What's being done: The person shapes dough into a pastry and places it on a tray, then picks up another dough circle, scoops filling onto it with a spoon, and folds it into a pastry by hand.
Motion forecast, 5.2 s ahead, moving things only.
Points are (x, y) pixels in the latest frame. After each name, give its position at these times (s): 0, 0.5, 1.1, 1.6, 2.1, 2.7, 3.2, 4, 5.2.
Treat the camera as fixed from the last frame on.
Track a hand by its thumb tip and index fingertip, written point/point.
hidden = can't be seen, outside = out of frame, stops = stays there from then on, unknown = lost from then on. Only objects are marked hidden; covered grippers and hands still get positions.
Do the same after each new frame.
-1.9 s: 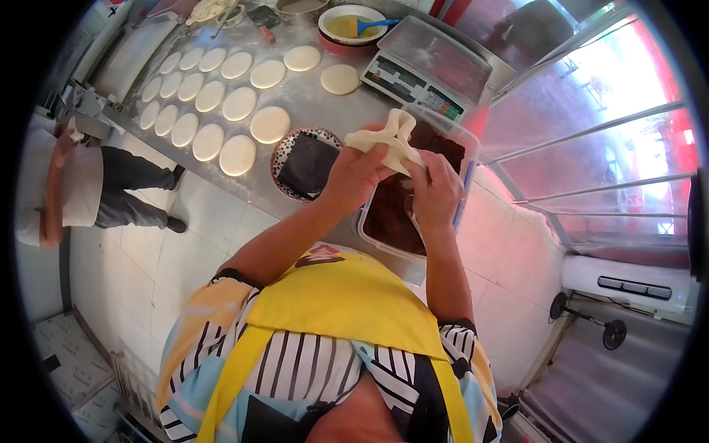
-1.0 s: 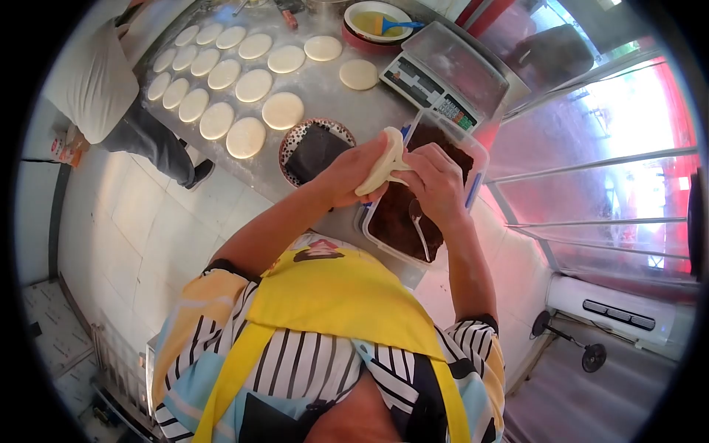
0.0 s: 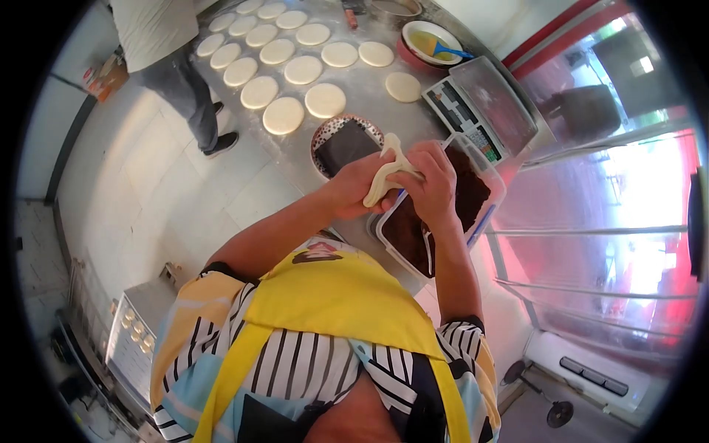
three-cornered dough pastry: (391, 169) (341, 220) (254, 245) (230, 256) (213, 257) (220, 245) (217, 228) (215, 241) (213, 223)
left hand: (388, 145)/(405, 170) (318, 200)/(355, 211) (222, 228)/(263, 224) (208, 239)/(244, 234) (190, 241)/(220, 244) (199, 233)/(222, 233) (196, 225)/(232, 209) (197, 237)/(227, 225) (198, 252)/(215, 194)
right hand: (393, 175)/(407, 159) (352, 222)/(362, 212) (288, 245)/(287, 231) (242, 260)/(228, 242) (226, 253)/(227, 242) (247, 239)/(245, 215) (235, 228)/(228, 215) (235, 237)/(235, 225) (219, 234)/(221, 209)

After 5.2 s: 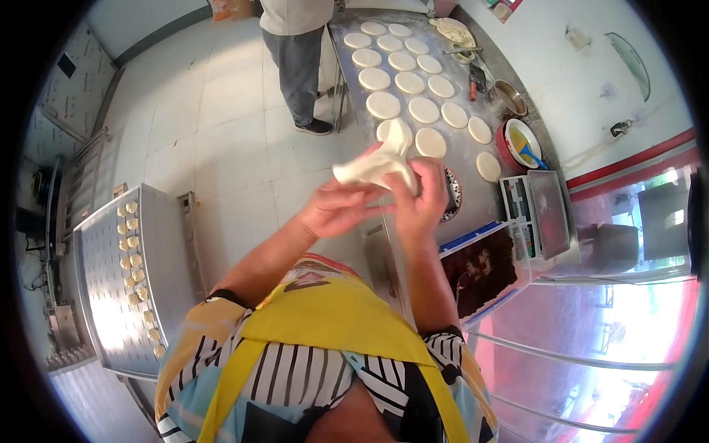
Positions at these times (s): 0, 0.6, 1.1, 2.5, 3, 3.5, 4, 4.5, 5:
three-cornered dough pastry: (380, 165) (360, 184) (355, 184) (344, 183) (326, 180) (295, 187) (271, 255) (207, 297) (194, 300)
left hand: (360, 174)/(381, 148) (355, 171)/(372, 170) (344, 167)/(364, 169) (345, 190)/(364, 171) (320, 171)/(343, 168) (285, 177)/(306, 171) (258, 255)/(273, 242) (193, 293)/(206, 281) (181, 299)/(194, 285)
right hand: (377, 175)/(401, 159) (368, 187)/(378, 176) (381, 187)/(387, 175) (361, 188)/(355, 176) (338, 185)/(343, 169) (316, 187)/(323, 176) (299, 249)/(296, 240) (215, 286)/(211, 284) (209, 288)/(204, 283)

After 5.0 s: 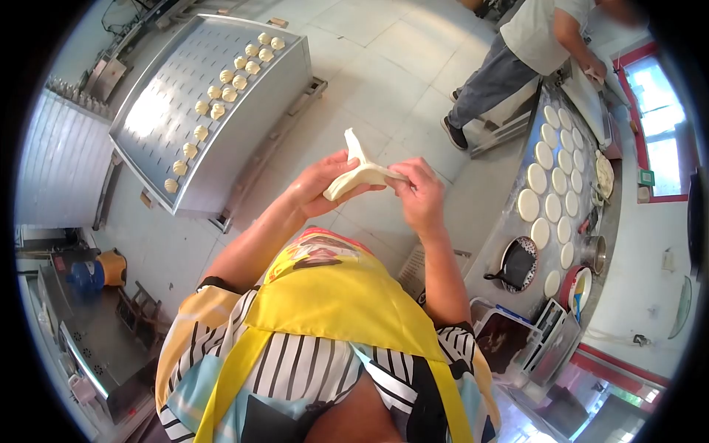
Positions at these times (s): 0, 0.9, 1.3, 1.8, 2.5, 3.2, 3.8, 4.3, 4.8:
three-cornered dough pastry: (360, 172) (416, 162) (396, 188) (396, 185) (405, 184) (403, 192) (401, 195) (398, 186) (400, 185)
left hand: (354, 158)/(369, 160) (393, 182)/(408, 147) (384, 172)/(409, 176) (393, 166)/(409, 184) (388, 161)/(407, 178) (392, 171)/(407, 186) (394, 171)/(411, 194) (387, 166)/(404, 178) (385, 164)/(402, 177)
right hand: (390, 178)/(394, 170) (420, 191)/(429, 182) (417, 201)/(432, 177) (411, 190)/(421, 186) (437, 195)/(445, 189) (442, 211)/(454, 195) (414, 208)/(416, 199) (422, 192)/(434, 184) (441, 198)/(445, 192)

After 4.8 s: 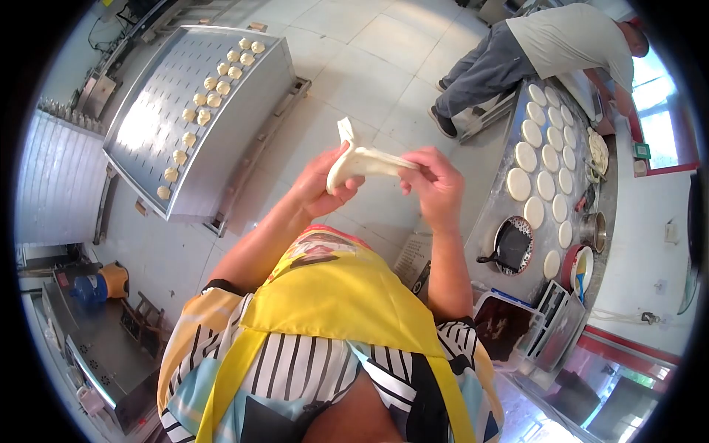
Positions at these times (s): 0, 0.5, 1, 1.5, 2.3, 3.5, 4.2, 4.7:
three-cornered dough pastry: (358, 159) (386, 141) (374, 167) (366, 166) (385, 148) (369, 167) (367, 163) (362, 168)
left hand: (342, 141)/(363, 152) (320, 130)/(381, 118) (369, 153)/(391, 157) (355, 152)/(375, 151) (343, 149)/(380, 137) (354, 153)/(375, 162) (353, 151)/(374, 157) (354, 157)/(372, 162)
right hand: (400, 167)/(404, 161) (389, 160)/(407, 149) (385, 172)/(397, 162) (392, 172)/(401, 164) (392, 168)/(409, 153) (399, 174)/(409, 169) (402, 184)/(421, 157) (380, 173)/(391, 170)

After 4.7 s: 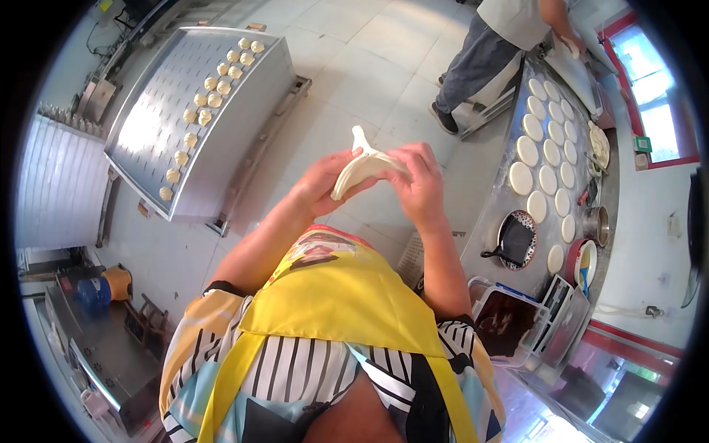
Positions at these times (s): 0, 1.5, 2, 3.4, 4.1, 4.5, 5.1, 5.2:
three-cornered dough pastry: (364, 162) (281, 124) (226, 114) (220, 50) (224, 47) (224, 47) hidden hidden
left hand: (357, 151)/(374, 156) (277, 125)/(293, 112) (219, 107)/(238, 107) (221, 52)/(217, 55) (291, 29)/(296, 24) (450, 121)/(461, 118) (520, 193)/(537, 181) (515, 196)/(534, 188)
right hand: (383, 167)/(394, 163) (294, 130)/(290, 110) (236, 109)/(231, 101) (273, 66)/(275, 62) (311, 88)/(320, 87) (390, 204)/(399, 209) (495, 224)/(499, 227) (502, 224)/(506, 226)

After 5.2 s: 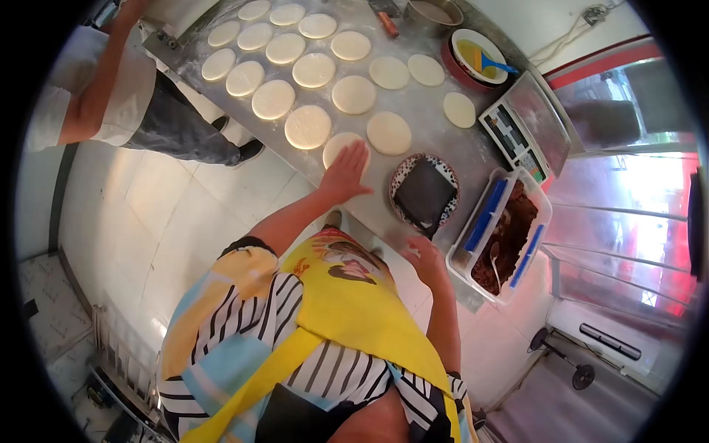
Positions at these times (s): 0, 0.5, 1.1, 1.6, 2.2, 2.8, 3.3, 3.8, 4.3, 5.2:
flat dough circle: (346, 154) (348, 157) (429, 200) (425, 191) (425, 190) (403, 187) (462, 225) (485, 240) (483, 236) (479, 229)
metal spoon: (494, 266) (494, 266) (494, 266) (494, 266) (494, 266) (494, 266) (494, 264) (508, 243) (509, 257) (495, 257)
left hand: (369, 189)/(364, 149) (344, 145)/(341, 135) (422, 192)/(427, 173) (395, 187)/(405, 175) (390, 181)/(397, 168) (383, 171)/(400, 179) (443, 212)/(474, 203) (471, 225)/(500, 223) unknown
right hand: (404, 254)/(407, 240) (401, 215)/(398, 199) (438, 202)/(441, 197) (439, 168)/(427, 166) (435, 182)/(429, 180) (400, 204)/(404, 196) (494, 288)/(502, 278) (514, 247)/(510, 252) (514, 259)/(514, 258) (504, 260)/(501, 258)

